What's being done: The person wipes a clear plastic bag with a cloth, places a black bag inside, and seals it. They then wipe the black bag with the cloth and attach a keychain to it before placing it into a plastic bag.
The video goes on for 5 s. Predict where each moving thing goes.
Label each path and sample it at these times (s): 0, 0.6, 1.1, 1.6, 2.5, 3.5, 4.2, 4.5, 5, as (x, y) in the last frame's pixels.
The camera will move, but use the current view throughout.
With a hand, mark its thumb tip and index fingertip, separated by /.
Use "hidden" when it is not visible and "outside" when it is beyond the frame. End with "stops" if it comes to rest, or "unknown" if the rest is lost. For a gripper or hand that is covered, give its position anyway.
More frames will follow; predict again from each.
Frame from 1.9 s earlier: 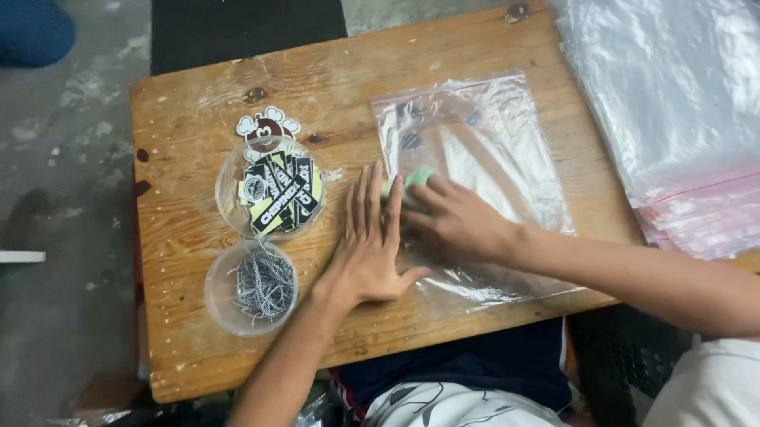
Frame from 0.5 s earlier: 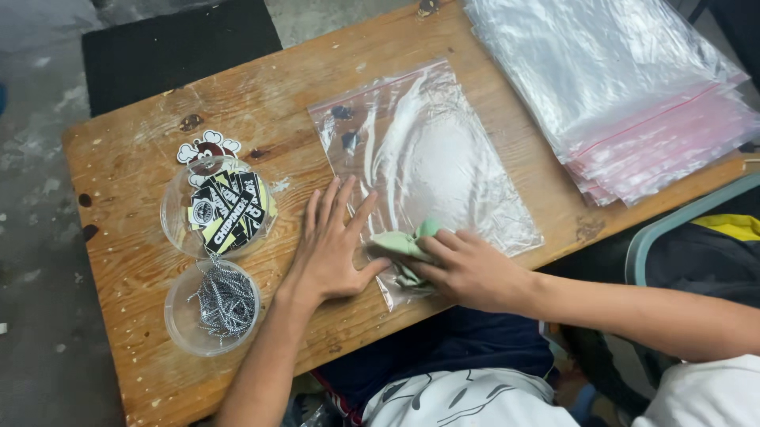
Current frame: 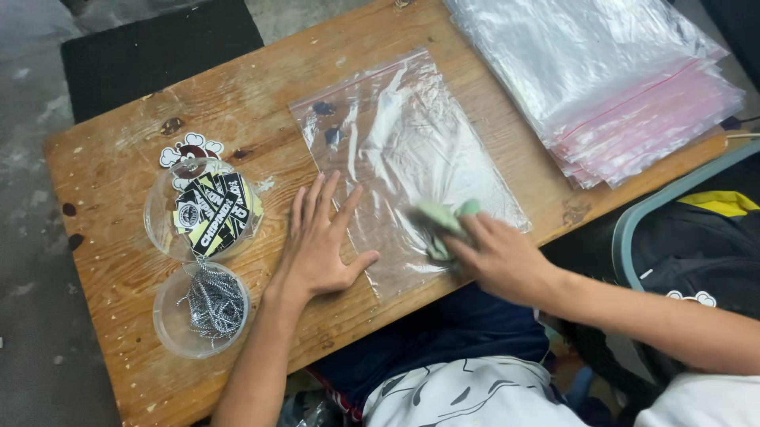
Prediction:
green cloth: (444, 225) (385, 246) (323, 173) (353, 187) (453, 106) (365, 286) (294, 103) (364, 144) (449, 184)
left hand: (379, 260)/(359, 189) (357, 233)/(362, 190) (389, 259)/(336, 175) (393, 266)/(335, 174) (391, 266)/(359, 187) (362, 228)/(358, 189) (387, 255)/(328, 179) (390, 257)/(335, 178) (389, 255)/(340, 176)
right hand: (459, 256)/(439, 237) (405, 275)/(396, 263) (339, 193)/(327, 177) (369, 225)/(359, 202) (465, 148)/(457, 122) (371, 316)/(369, 300) (294, 124)/(297, 107) (372, 175)/(351, 148) (453, 214)/(444, 197)

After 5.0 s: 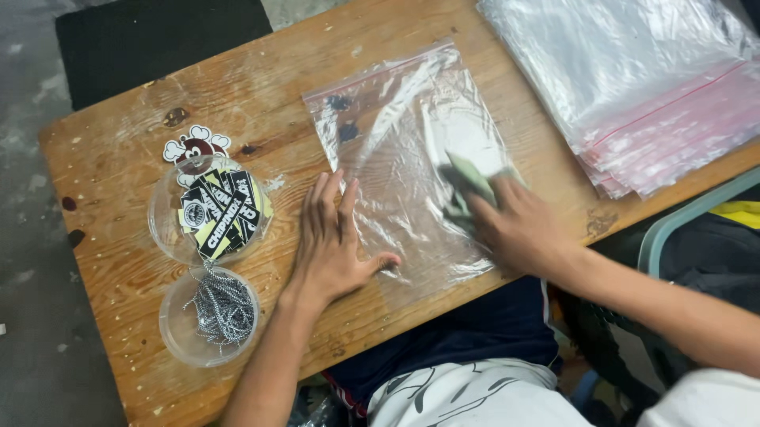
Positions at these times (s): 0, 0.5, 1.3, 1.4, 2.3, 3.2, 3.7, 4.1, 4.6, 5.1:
green cloth: (470, 190) (439, 217) (333, 121) (367, 147) (596, 102) (609, 16) stops
clear plastic zip bag: (416, 171) (424, 172) (425, 168) (421, 169) (448, 176) (386, 133) (407, 160) (400, 158) (400, 159) (416, 166)
left hand: (405, 264)/(357, 180) (380, 236)/(350, 174) (403, 271)/(364, 192) (403, 270)/(364, 188) (397, 250)/(405, 209) (229, 170)/(238, 142) (407, 275)/(397, 264) (415, 258)/(405, 257) (408, 257)/(401, 260) (416, 297)/(398, 272)
right hand: (473, 221)/(464, 203) (454, 254)/(441, 235) (347, 155)/(343, 136) (381, 183)/(375, 159) (651, 132)/(648, 78) (481, 157)/(473, 160) (473, 153)/(496, 111) (462, 248)/(455, 217) (465, 224)/(459, 213) (509, 252)/(515, 210)

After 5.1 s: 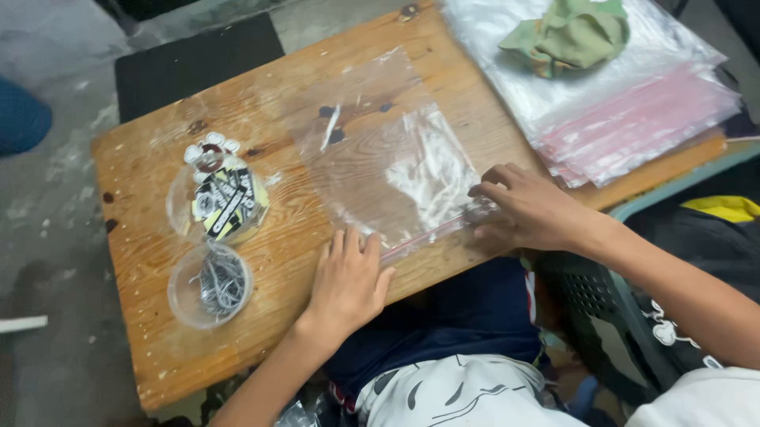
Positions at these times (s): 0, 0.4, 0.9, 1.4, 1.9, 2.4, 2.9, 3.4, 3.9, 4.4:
clear plastic zip bag: (386, 157) (425, 152) (425, 152) (425, 152) (425, 152) (425, 152) (425, 152) (372, 152) (369, 145) (347, 141)
black pouch bag with skull tag: (695, 285) (695, 285) outside outside (465, 203) (392, 202) (380, 199) (498, 233) (465, 292) (459, 255)
left hand: (390, 275)/(373, 250) (606, 279)/(596, 264) (696, 295)/(673, 271) (731, 174)/(759, 177) (417, 163)/(414, 148) (370, 179)/(367, 204) (399, 156)/(388, 167) (400, 253)/(395, 235) (403, 228)/(399, 217) (397, 192)/(392, 196)
right hand: (475, 235)/(480, 197) outside outside outside (551, 217)/(537, 195) (428, 179)/(427, 136) (418, 214)/(414, 153) (527, 203)/(515, 156) (480, 266)/(465, 207) (471, 217)/(478, 171)

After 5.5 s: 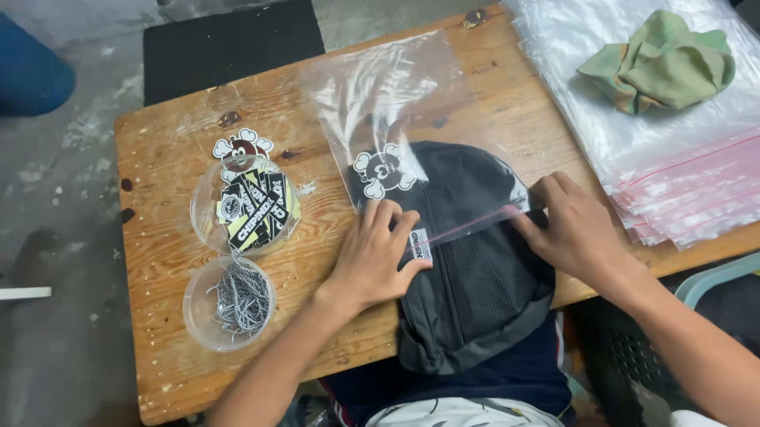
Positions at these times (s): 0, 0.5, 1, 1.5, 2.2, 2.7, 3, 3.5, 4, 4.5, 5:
clear plastic zip bag: (410, 140) (401, 138) (413, 140) (423, 140) (441, 152) (445, 173) (428, 183) (411, 185) (411, 185) (411, 185) (439, 168)
black pouch bag with skull tag: (469, 255) (446, 225) (433, 203) (433, 169) (438, 149) (451, 162) (449, 155) (443, 161) stops
left hand: (429, 266)/(414, 220) (422, 271)/(412, 207) (405, 327)/(396, 224) (399, 260)/(390, 235) (391, 252)/(389, 234) (421, 301)/(399, 273) (227, 321)/(226, 317) (183, 290)/(184, 272) (199, 268)/(208, 252) (178, 276)/(184, 259) (458, 303)/(451, 244)
right hand: (507, 212)/(537, 205) (510, 266)/(514, 185) (507, 276)/(507, 201) (507, 239)/(520, 209) (540, 236)/(539, 215) (538, 264)/(540, 230) (377, 285)/(388, 271) (242, 269)/(226, 250) (263, 233)/(255, 221) (250, 190)/(240, 180) (487, 210)/(486, 208)

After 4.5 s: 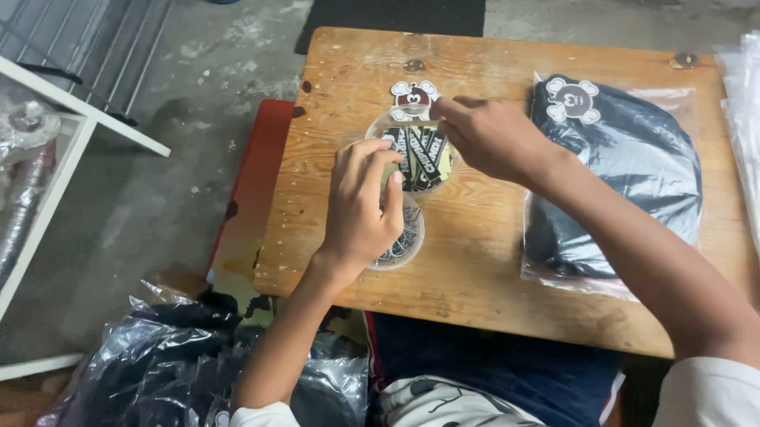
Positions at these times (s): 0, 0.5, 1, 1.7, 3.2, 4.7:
clear plastic zip bag: (614, 185) (625, 181) (657, 174) (634, 180) (635, 181) (626, 171)
black rectangular logo sticker: hidden (680, 216) (694, 278) (639, 173) (648, 178) (640, 169)
left hand: (393, 172)/(402, 160) (586, 310)/(616, 252) (631, 239)/(627, 240) (604, 283)/(617, 258) (585, 280)/(593, 262) (581, 275)/(595, 260)
right hand: (447, 130)/(441, 118) (688, 232)/(687, 230) (635, 362)/(649, 294) (579, 302)/(619, 234) (719, 305)/(729, 308) (709, 283)/(718, 296)

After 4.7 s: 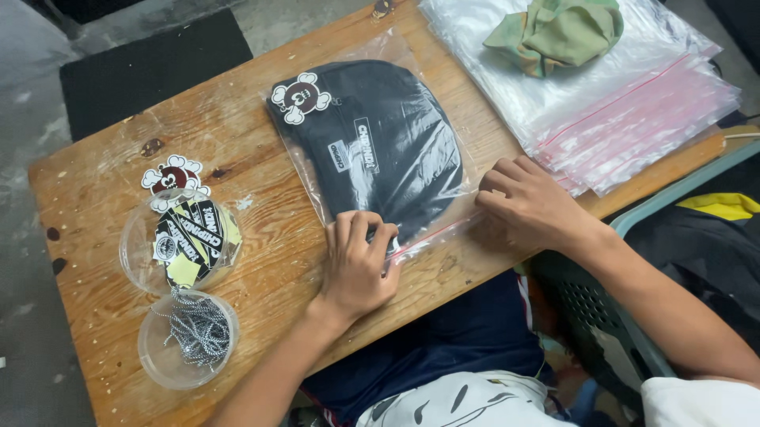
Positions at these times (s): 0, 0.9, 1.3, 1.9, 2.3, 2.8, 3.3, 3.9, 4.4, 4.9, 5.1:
right hand: (482, 201)/(493, 208) (471, 216)/(480, 214) (464, 218)/(476, 217) (453, 222)/(466, 219) (450, 226)/(460, 223) (442, 234)/(452, 227) (436, 236)/(450, 228) (430, 237)/(445, 233) (426, 239)/(439, 234) (417, 245)/(431, 240) (416, 243)/(429, 236)

